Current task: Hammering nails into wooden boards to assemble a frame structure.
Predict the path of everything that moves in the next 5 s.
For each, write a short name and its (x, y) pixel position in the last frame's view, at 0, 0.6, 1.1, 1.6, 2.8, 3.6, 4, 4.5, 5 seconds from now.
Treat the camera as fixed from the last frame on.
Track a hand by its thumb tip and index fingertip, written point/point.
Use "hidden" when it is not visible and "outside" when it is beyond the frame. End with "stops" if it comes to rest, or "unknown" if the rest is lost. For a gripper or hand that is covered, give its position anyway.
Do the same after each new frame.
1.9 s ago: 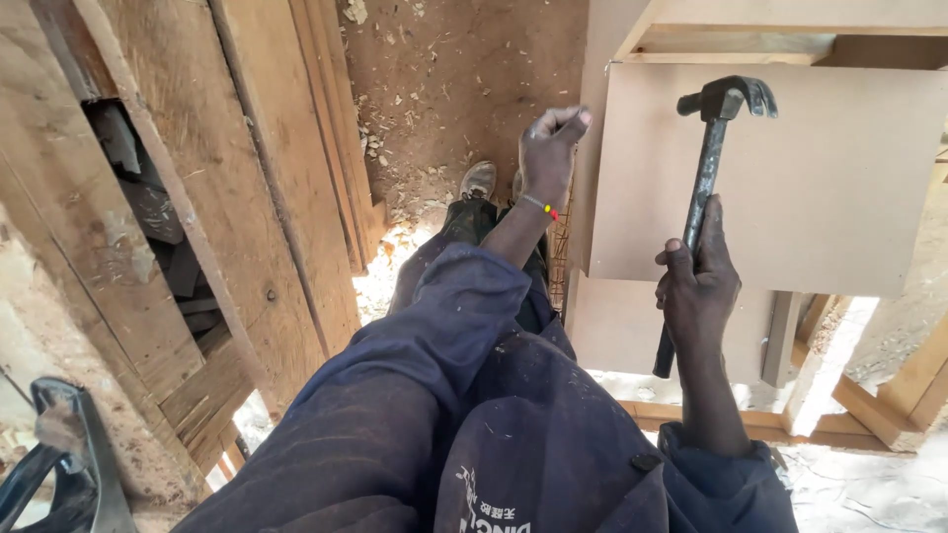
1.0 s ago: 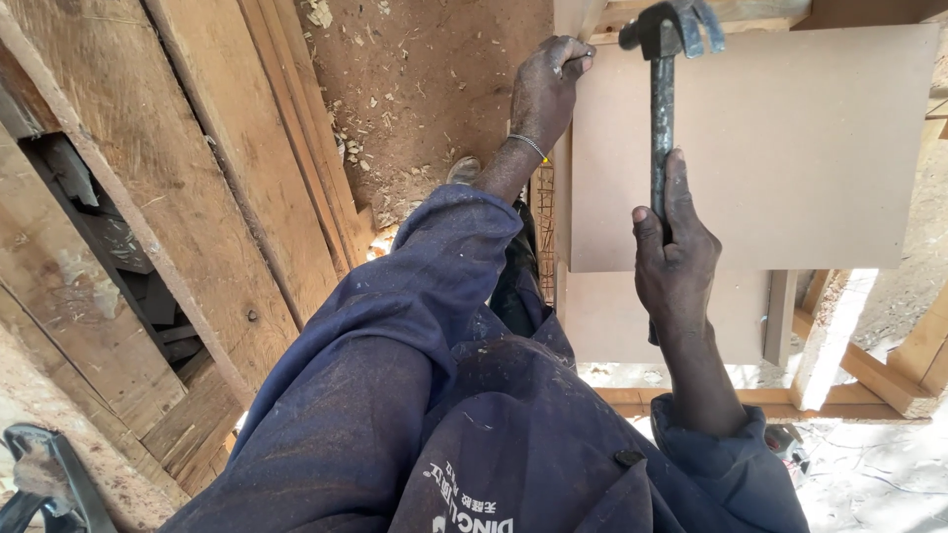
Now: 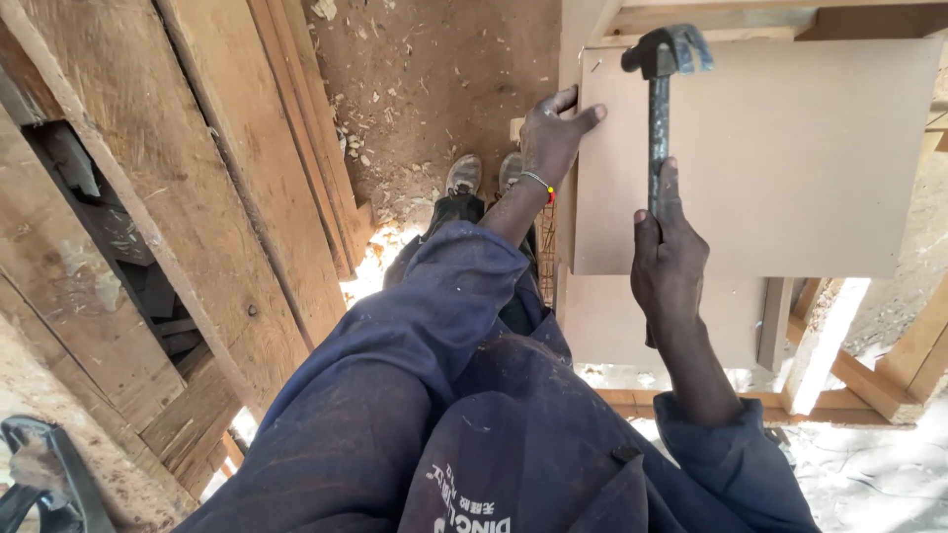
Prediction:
black claw hammer: (658, 155) (691, 136) (738, 139) (632, 148) (633, 203) (680, 245) (655, 262) (643, 241) (631, 236)
bunch of small nails: hidden hidden hidden hidden (573, 240) (570, 136) (585, 145) (585, 146) (584, 154)
left hand: (603, 106)/(575, 90) (597, 117)/(577, 105) (597, 118)/(577, 107) (599, 118)/(579, 105) (578, 211)/(599, 206) (583, 137)/(583, 136) (591, 149)/(600, 143) (592, 150)/(601, 148) (595, 157)/(600, 158)
right hand: (652, 216)/(675, 166) (658, 205)/(668, 190) (661, 216)/(700, 179) (622, 210)/(630, 174) (590, 261)/(644, 212) (636, 285)/(701, 253) (633, 306)/(674, 267) (625, 293)/(660, 250) (623, 301)/(650, 249)

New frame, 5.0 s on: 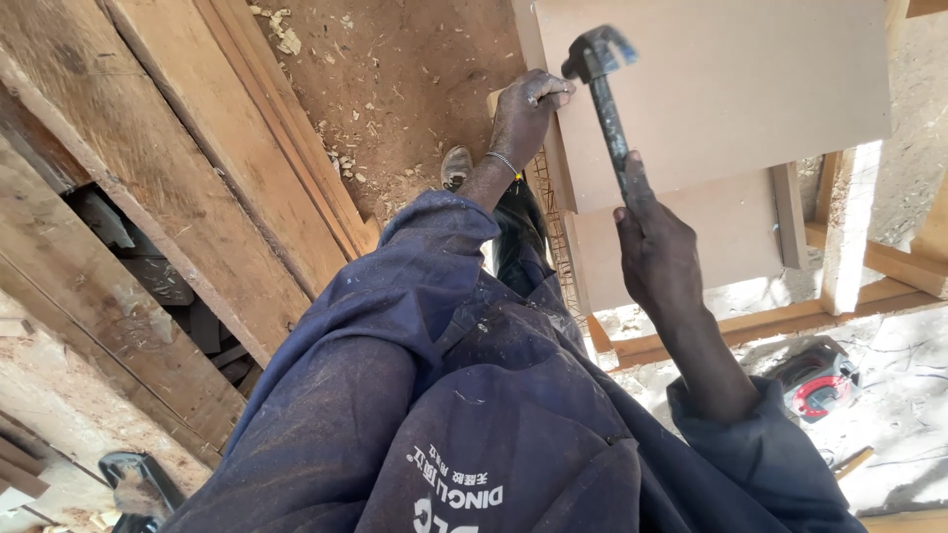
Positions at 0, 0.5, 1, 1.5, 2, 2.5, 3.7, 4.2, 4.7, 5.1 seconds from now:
black claw hammer: (616, 145) (663, 115) (658, 139) (616, 159) (693, 117) (893, 124) outside outside outside outside
bunch of small nails: (557, 92) (538, 117) (520, 139) (505, 159) (654, 186) hidden hidden hidden hidden hidden
left hand: (568, 92)/(573, 91) (572, 131)/(559, 125) (561, 129)/(552, 121) (496, 133)/(507, 119) (656, 179)/(658, 178) (811, 102)/(804, 110) (853, 2)/(822, 13) (849, 7)/(831, 12) (858, 7)/(850, 17) (804, 29)/outside
right hand: (626, 210)/(637, 151) (649, 190)/(663, 163) (606, 205)/(609, 175) (633, 197)/(624, 157) (677, 185)/(709, 123) (839, 151)/(917, 124) outside outside outside outside

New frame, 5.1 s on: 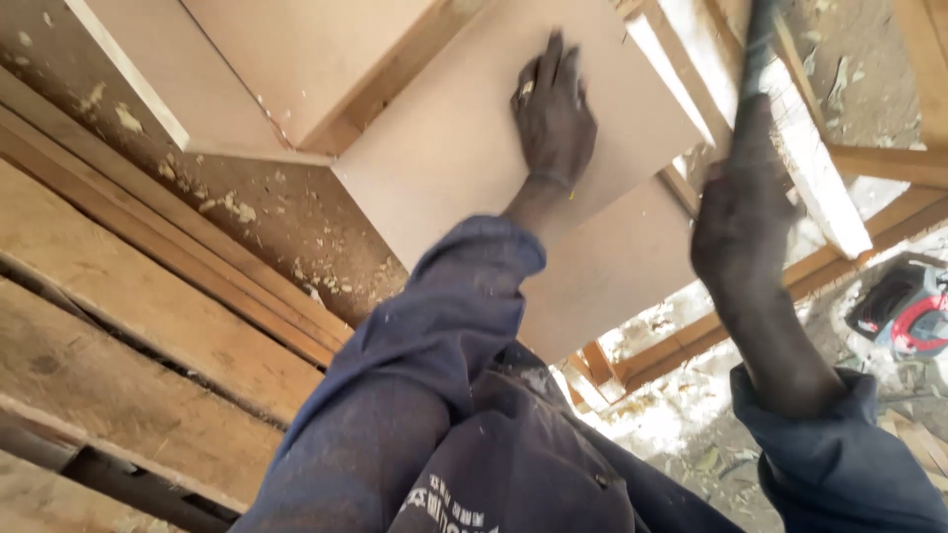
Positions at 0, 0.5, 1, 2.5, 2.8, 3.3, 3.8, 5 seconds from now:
black claw hammer: (757, 67) (682, 84) (718, 43) outside (122, 434) (424, 375) (413, 264) (363, 220)
metal nail punch: hidden hidden hidden hidden hidden (154, 226) (342, 178) (374, 157)
left hand: (579, 66)/(579, 29) (579, 73)/(576, 41) (583, 67)/(583, 38) outside outside (170, 243)/(167, 233) (315, 179)/(335, 188) (367, 168)/(368, 164)
right hand: (724, 155)/(756, 93) (685, 153)/(692, 87) (695, 142)/(725, 66) (27, 467)/outside (173, 486)/(121, 422) (433, 435)/(448, 372) (439, 334)/(437, 276) (388, 278)/(383, 235)

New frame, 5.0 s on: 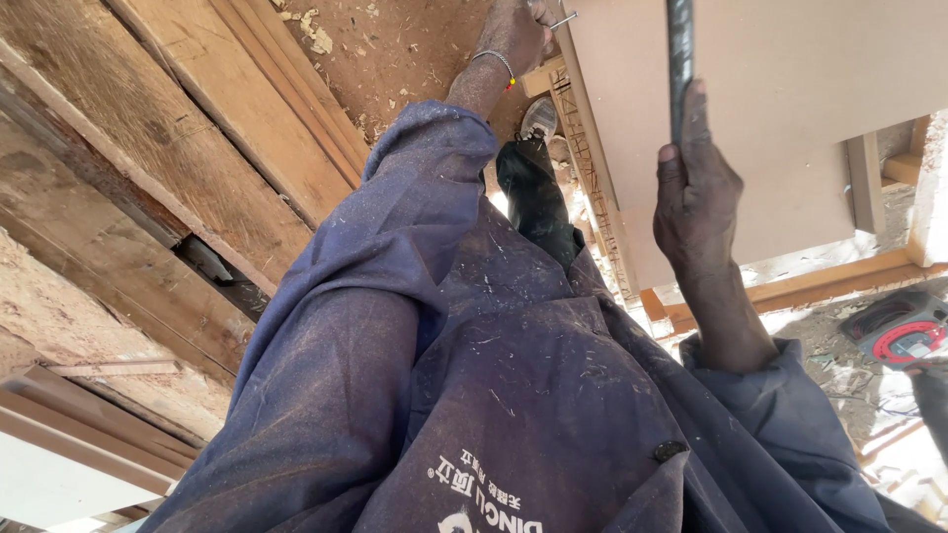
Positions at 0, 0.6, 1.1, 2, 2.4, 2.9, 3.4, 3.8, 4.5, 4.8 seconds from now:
black claw hammer: (681, 74) (691, 103) (685, 170) (658, 171) (707, 225) (695, 252) (677, 264) (733, 285) (805, 258) (934, 255)
metal nail punch: (560, 22) (570, 31) (578, 104) (579, 107) (593, 170) (605, 194) (606, 194) (604, 193) (653, 123) (846, 76)
left hand: (543, 34)/(553, 28) (543, 47)/(559, 58) (569, 110)/(574, 116) (566, 108)/(582, 114) (586, 171)/(598, 176) (595, 200)/(605, 201) (596, 202)/(608, 199) (583, 199)/(602, 210) (621, 126)/(629, 138) (815, 71)/(818, 75)
right hand: (671, 149)/(701, 98) (675, 181)/(703, 131) (683, 237)/(703, 193) (667, 229)/(687, 175) (697, 272)/(704, 288) (702, 291)/(697, 306) (683, 291)/(688, 302) (720, 331)/(712, 316) (783, 296)/(760, 317) (884, 296)/(920, 271)

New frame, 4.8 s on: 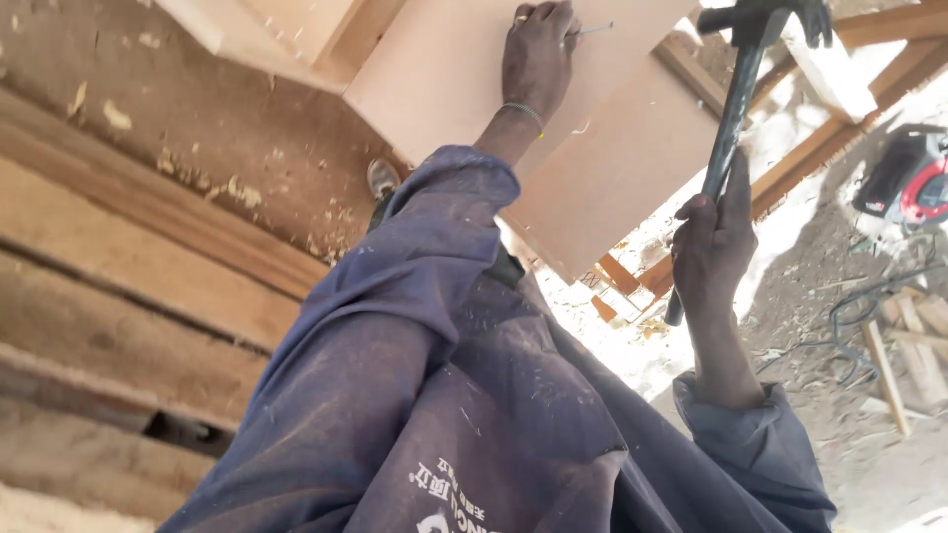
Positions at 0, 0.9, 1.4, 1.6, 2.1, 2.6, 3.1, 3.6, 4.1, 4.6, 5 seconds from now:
black claw hammer: (724, 141) (840, 57) (749, 83) (809, 50) (734, 74) (729, 72) outside (666, 8) (657, 9) outside outside
metal nail punch: (594, 30) outside outside outside outside outside outside outside outside outside outside
left hand: (571, 38)/(570, 41) outside outside outside outside outside outside outside outside outside outside
right hand: (707, 196)/(726, 159) (778, 124)/(819, 76) (723, 135)/(764, 90) (793, 80)/(846, 25) (713, 128)/(747, 75) (709, 130)/(743, 84) outside (651, 72)/(679, 24) (648, 65)/(671, 18) outside outside

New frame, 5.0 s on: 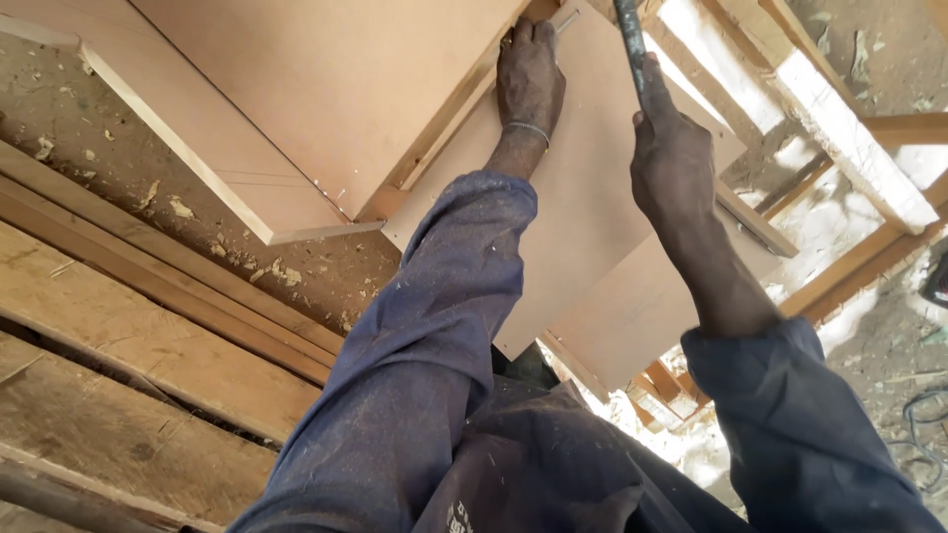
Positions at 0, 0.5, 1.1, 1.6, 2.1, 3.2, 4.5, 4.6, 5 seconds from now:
black claw hammer: (640, 67) (674, 145) (602, 381) (216, 460) outside outside outside outside hidden
metal nail punch: (566, 22) (566, 7) (450, 352) (153, 423) outside hidden hidden hidden hidden
left hand: (533, 51)/(545, 26) (531, 48)/(547, 29) (445, 366)/(447, 365) (165, 439)/(122, 409) outside outside unknown
right hand: (647, 110)/(656, 47) (662, 217)/(683, 158) (605, 440)/(615, 387) (269, 492)/(227, 435) outside outside outside outside outside

